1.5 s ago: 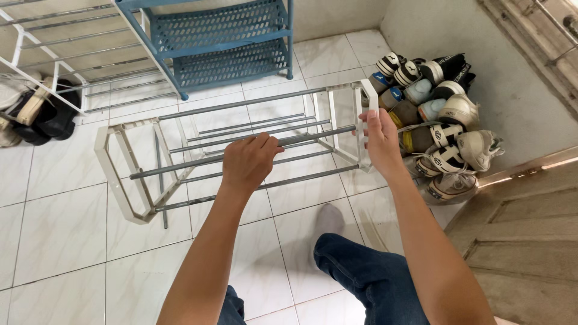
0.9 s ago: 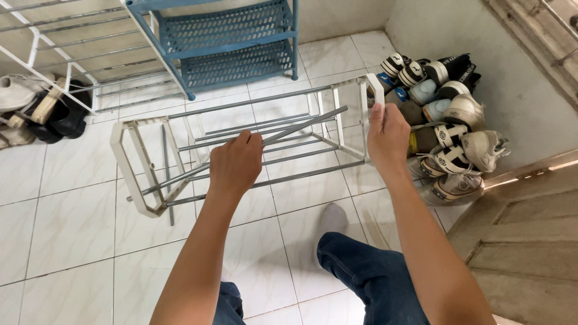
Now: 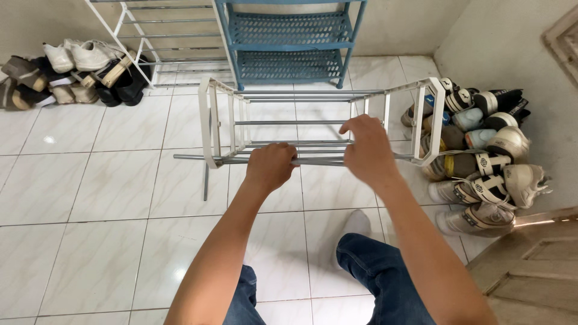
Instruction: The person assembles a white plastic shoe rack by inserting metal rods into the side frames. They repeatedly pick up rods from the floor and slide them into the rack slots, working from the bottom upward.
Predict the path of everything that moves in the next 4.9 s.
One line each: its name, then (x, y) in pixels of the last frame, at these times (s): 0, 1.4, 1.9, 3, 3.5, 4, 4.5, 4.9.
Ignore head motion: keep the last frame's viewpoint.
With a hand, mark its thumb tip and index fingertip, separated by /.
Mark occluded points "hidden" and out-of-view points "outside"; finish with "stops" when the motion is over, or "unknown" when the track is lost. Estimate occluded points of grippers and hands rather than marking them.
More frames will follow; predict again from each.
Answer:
white plastic shoe rack: (321, 125) (315, 119) (316, 113) (328, 119) (315, 123) (269, 103) (247, 94) (258, 93)
grey metal rod: (280, 160) (217, 127) (265, 112) (221, 71) (193, 133) (190, 148) (205, 155) (195, 147)
grey metal rod: (318, 160) (306, 150) (315, 148) (329, 145) (313, 152) (283, 118) (262, 115) (271, 113)
left hand: (294, 163)/(290, 161) (229, 136)/(231, 130) (255, 121)/(263, 103) (212, 121)/(205, 115) (198, 132)/(206, 140) (191, 158)/(192, 154) (199, 183)/(198, 179) (198, 169)/(194, 162)
right hand: (357, 143)/(346, 130) (323, 149)/(311, 126) (302, 151)/(300, 144) (305, 147)/(295, 137) (211, 157)/(216, 140) (214, 122)/(215, 114) (220, 123)/(221, 113) (220, 124)/(222, 116)

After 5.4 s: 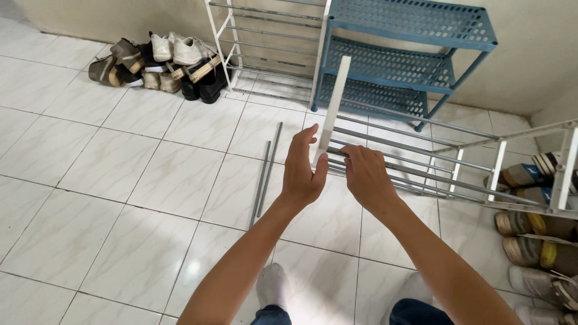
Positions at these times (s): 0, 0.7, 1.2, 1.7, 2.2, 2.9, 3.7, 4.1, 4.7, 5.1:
white plastic shoe rack: (429, 153) (446, 180) (452, 182) (453, 185) (451, 184) (451, 182) (445, 181) stops
grey metal rod: (438, 179) (438, 209) (441, 209) (441, 213) (442, 212) (441, 211) (436, 208) (438, 210) (441, 210) (443, 210)
left hand: (320, 155)/(315, 126) (318, 189)/(327, 157) (321, 193)/(326, 165) (322, 197)/(328, 168) (323, 195)/(328, 166) (324, 197)/(328, 169) (323, 194)/(326, 167) (322, 195)/(325, 168) (329, 189)/(330, 182) (331, 189)/(329, 182)
right hand: (347, 161)/(343, 152) (353, 189)/(355, 188) (355, 195)/(358, 196) (356, 204)/(365, 193) (363, 199)/(372, 200) (364, 198)/(371, 201) (373, 200)/(375, 197) (376, 199)/(375, 199) (376, 201)/(379, 200) (386, 196)/(382, 196)

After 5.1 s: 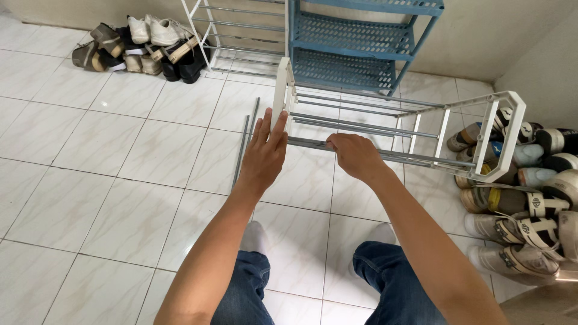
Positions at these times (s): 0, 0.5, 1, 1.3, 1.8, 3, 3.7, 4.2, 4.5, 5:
white plastic shoe rack: (379, 129) (379, 131) (380, 133) (384, 136) (381, 143) (383, 126) (368, 138) (355, 128) (346, 122) (333, 112)
grey metal rod: (379, 153) (381, 147) (376, 144) (384, 123) (383, 84) (266, 65) (248, 95) (247, 117) (247, 138) (254, 144)
grey metal rod: hidden hidden hidden hidden hidden hidden (362, 152) (352, 146) (351, 138) (339, 132)
left hand: (283, 138)/(282, 133) (287, 139)/(292, 132) (289, 140)/(295, 133) (291, 137)/(293, 121) (297, 138)/(290, 135) (281, 108)/(286, 121) (254, 114)/(260, 126) (248, 136)/(250, 137) (248, 152)/(246, 153) (252, 172)/(249, 170)
right hand: (333, 144)/(331, 146) (321, 144)/(326, 140) (306, 142)/(307, 136) (306, 135)/(306, 129) (326, 127)/(311, 122) (304, 123)/(295, 121) (309, 158)/(289, 148) (273, 149)/(276, 126) (269, 134)/(273, 117) (272, 131)/(276, 114)

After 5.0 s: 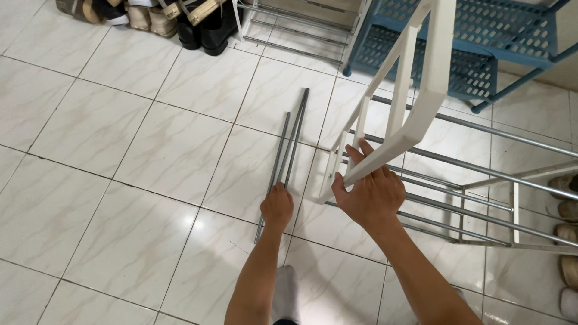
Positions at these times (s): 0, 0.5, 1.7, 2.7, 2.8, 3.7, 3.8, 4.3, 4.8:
white plastic shoe rack: (461, 172) (469, 174) (504, 206) (500, 209) (499, 207) (495, 205) (497, 206) (535, 228) (481, 192)
grey metal rod: (470, 213) (478, 216) (499, 238) (492, 243) (491, 242) (495, 243) (495, 246) (507, 248) (469, 228)
left hand: (286, 193)/(281, 190) (293, 193)/(286, 187) (358, 213)/(357, 199) (351, 213)/(353, 193) (351, 214)/(353, 194) (346, 206)/(344, 191) (348, 205)/(344, 191) (415, 245)/(429, 231) (548, 261)/(560, 241)
right hand: (340, 175)/(351, 149) (339, 175)/(352, 146) (375, 212)/(382, 216) (367, 216)/(375, 218) (364, 215)/(375, 217) (365, 211)/(375, 216) (364, 211)/(374, 212) (466, 244)/(466, 221) outside

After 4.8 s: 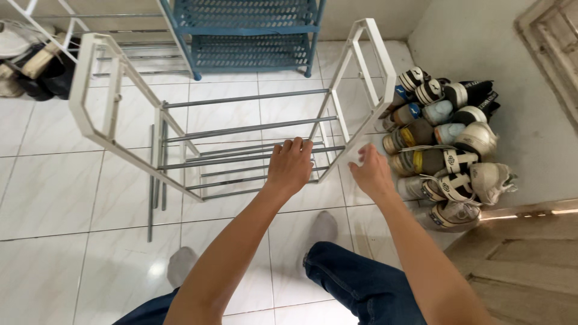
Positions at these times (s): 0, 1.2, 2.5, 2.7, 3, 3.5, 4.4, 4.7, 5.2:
left hand: (306, 163)/(307, 147) (315, 161)/(304, 155) (308, 160)/(301, 160) (304, 159)/(298, 155) (305, 158)/(296, 157) (306, 157)/(292, 159) (304, 158)/(287, 160) stops

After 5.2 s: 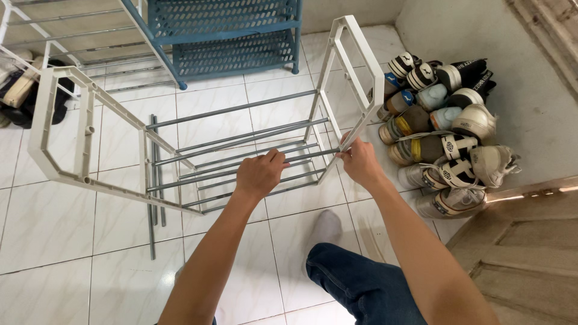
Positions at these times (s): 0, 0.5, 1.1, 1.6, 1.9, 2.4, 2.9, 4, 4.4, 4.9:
white plastic shoe rack: (239, 143) (238, 143) (238, 143) (237, 143) (239, 154) (239, 154) (235, 166) (252, 148) (231, 148) (231, 145)
grey metal rod: (243, 170) (242, 168) (242, 168) (241, 170) (244, 162) (269, 160) (234, 145) (86, 175) (135, 188) (143, 183)
left hand: (289, 163)/(276, 164) (290, 162)/(275, 164) (288, 166)/(272, 168) (285, 170)/(270, 169) (276, 158)/(270, 157) (272, 166)/(275, 161) (193, 220)/(183, 202) (96, 207)/(94, 199) (137, 211)/(134, 204) (145, 216)/(138, 206)
right hand: (339, 153)/(344, 142) (339, 154)/(344, 143) (342, 154)/(345, 143) (347, 162)/(345, 152) (332, 178)/(343, 183) (252, 181)/(250, 169) (216, 150)/(213, 157) (144, 195)/(139, 183) (156, 189)/(145, 183) (156, 184)/(144, 177)

